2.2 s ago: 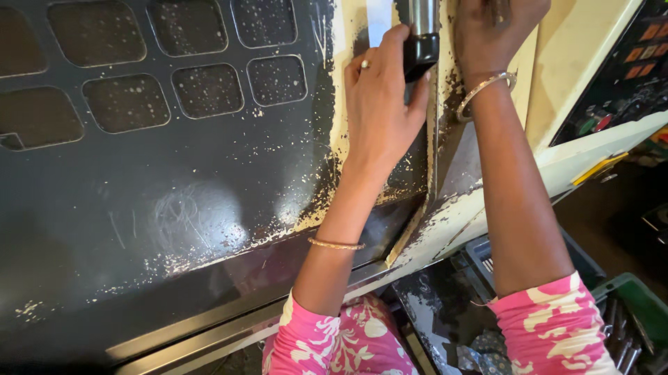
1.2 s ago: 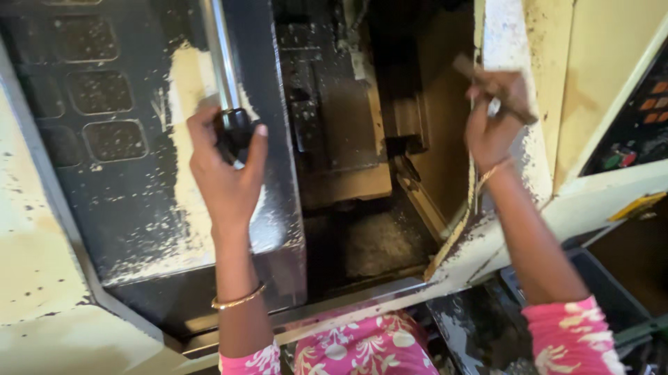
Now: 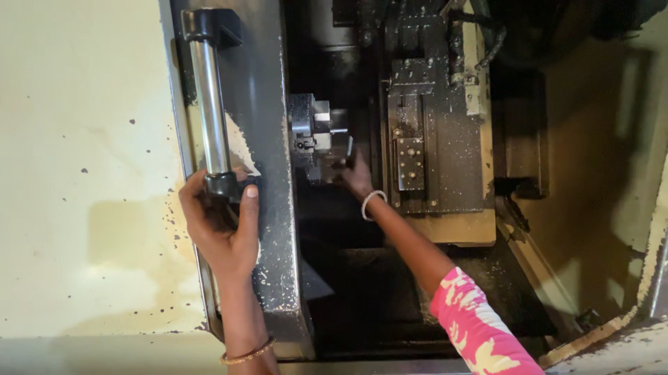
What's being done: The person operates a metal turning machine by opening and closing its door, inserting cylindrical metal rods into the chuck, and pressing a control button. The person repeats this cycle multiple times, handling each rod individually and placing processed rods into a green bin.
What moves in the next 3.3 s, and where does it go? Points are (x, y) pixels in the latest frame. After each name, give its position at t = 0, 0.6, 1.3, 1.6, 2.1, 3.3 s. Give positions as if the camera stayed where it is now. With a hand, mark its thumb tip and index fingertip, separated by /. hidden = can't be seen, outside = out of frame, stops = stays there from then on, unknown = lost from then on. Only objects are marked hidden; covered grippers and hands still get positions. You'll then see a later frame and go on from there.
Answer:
dark sliding machine door with windows and handle: (248, 167) (244, 156) (248, 155) (247, 156) (244, 154) (248, 162)
dull steel rod: (349, 150) (349, 148) (358, 138) (360, 130) (347, 131) (332, 129)
steel rod with shiny machined tip: (337, 131) (339, 132) (366, 126) (353, 138) (356, 126) (346, 147)
right hand: (342, 168)/(344, 155) (336, 131)/(332, 138) (370, 124)/(367, 122) (359, 124)/(352, 126) (351, 139)/(353, 128) (329, 154)/(343, 123)

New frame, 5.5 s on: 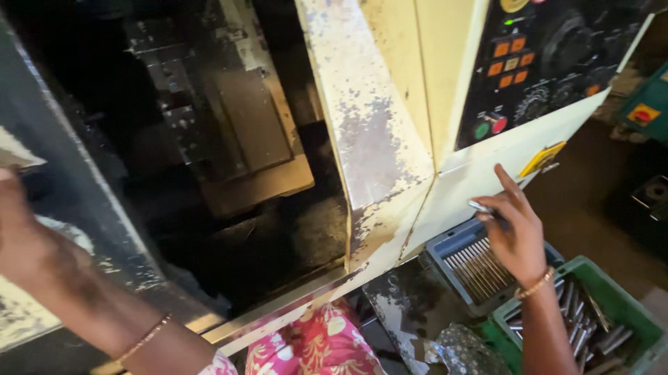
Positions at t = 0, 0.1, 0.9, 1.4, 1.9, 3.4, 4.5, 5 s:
dark sliding machine door with windows and handle: (52, 193) (69, 190) (182, 193) (224, 189) (262, 187) stops
steel rod with shiny machined tip: (486, 210) (467, 208) (468, 135) (477, 207) (472, 228) (420, 272) (422, 283) (422, 286)
left hand: (2, 174)/outside (43, 171)/outside (314, 116)/(263, 94) (344, 124)/(293, 95) (429, 309)/(431, 285) (396, 265)/(403, 280) (400, 273)/(406, 287) (401, 274)/(406, 288)
right hand: (490, 218)/(478, 200) (473, 212)/(462, 193) (487, 143)/(477, 128) (470, 210)/(479, 202) (464, 238)/(468, 233) (426, 291)/(422, 281) (430, 298)/(420, 293) (418, 306)/(425, 299)

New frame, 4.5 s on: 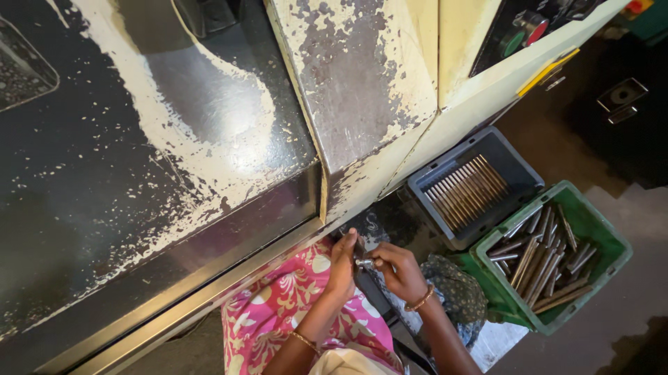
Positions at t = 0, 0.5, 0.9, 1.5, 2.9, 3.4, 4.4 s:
steel rod with shiny machined tip: (368, 262) (369, 263) (431, 193) (432, 194) (443, 217) (443, 217) hidden
dull steel rod: hidden hidden hidden hidden hidden (524, 249) (241, 96)
small dark measuring gauge: (357, 253) (358, 254) (335, 242) (340, 246) hidden hidden hidden
left hand: (351, 231)/(357, 246) (353, 230)/(358, 244) (324, 229)/(331, 236) (331, 229)/(338, 234) (267, 179)/(254, 142) (169, 26)/outside (140, 41)/outside
right hand: (380, 262)/(370, 258) (367, 270)/(375, 262) (421, 200)/(433, 196) (433, 192)/(434, 187) (532, 255)/(569, 257) (503, 231)/(527, 242) (230, 68)/(202, 69)

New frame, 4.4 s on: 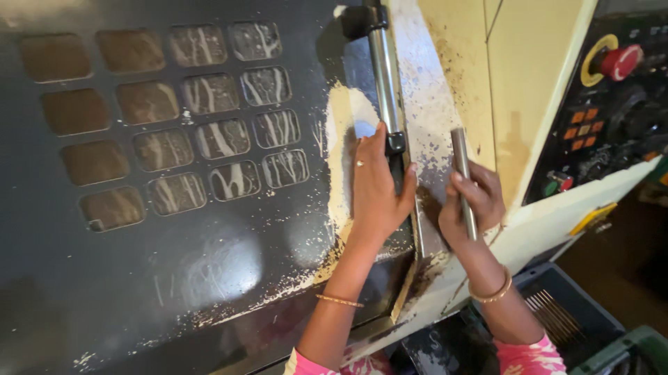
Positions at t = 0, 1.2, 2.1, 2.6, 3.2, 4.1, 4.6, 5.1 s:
dull steel rod: (464, 184) (431, 125) (448, 134) (455, 136) (449, 135) stops
left hand: (412, 165)/(379, 126) (412, 166)/(377, 127) (412, 166)/(379, 124) (415, 167)/(383, 126) (415, 167)/(383, 125) (410, 167)/(378, 122) (398, 158)/(380, 123) (396, 159)/(377, 123)
right hand: (455, 176)/(458, 173) (425, 132)/(417, 119) (439, 134)/(437, 124) (443, 134)/(446, 124) (438, 132)/(440, 123) (435, 129)/(438, 121) stops

